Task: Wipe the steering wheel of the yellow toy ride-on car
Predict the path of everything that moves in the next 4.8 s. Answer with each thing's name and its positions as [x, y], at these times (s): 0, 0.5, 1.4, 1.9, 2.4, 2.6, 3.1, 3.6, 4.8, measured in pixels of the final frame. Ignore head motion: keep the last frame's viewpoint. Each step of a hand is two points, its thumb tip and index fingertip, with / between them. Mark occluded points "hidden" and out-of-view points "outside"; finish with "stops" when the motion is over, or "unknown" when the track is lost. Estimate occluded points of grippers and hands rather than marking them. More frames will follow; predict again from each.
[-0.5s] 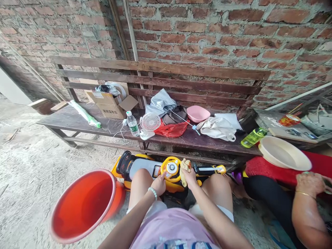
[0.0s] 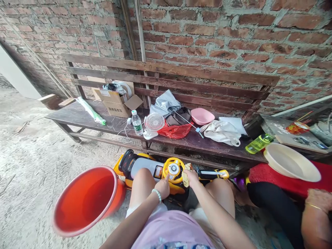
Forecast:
yellowish patterned cloth: [186, 176] [169, 161] [183, 161] [178, 194] [174, 196] [178, 197] [181, 166] hidden [183, 167]
left hand: [170, 185]/[169, 175] [168, 189]/[170, 177] [165, 190]/[167, 172] [164, 190]/[167, 172] [166, 190]/[169, 173] [165, 186]/[168, 172] [171, 181]/[170, 167] stops
right hand: [182, 166]/[186, 168] [171, 160]/[168, 157] [182, 163]/[185, 160] [174, 184]/[173, 186] [170, 190]/[171, 185] [173, 195]/[173, 188] [181, 170]/[181, 164] unknown

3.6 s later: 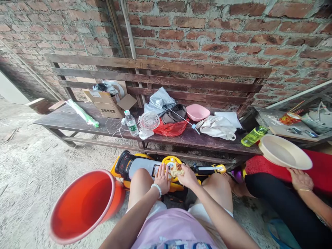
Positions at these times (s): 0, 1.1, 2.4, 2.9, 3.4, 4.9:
yellowish patterned cloth: hidden [181, 164] [180, 182] [178, 183] [181, 189] [169, 167]
left hand: [169, 181]/[167, 166] [167, 180]/[166, 166] [167, 178]/[166, 165] [166, 177]/[166, 165] [165, 174]/[166, 163] [168, 179]/[165, 165]

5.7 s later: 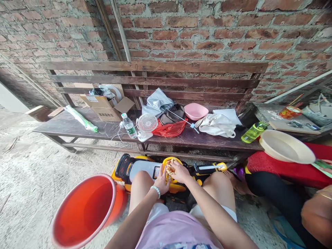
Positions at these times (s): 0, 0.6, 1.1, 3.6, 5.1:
yellowish patterned cloth: [170, 169] [169, 172] [166, 176] [175, 162] [183, 173]
right hand: [172, 175]/[168, 164] [172, 177]/[168, 171] [170, 180]/[165, 175] [177, 168]/[175, 161] [186, 181]/[182, 172]

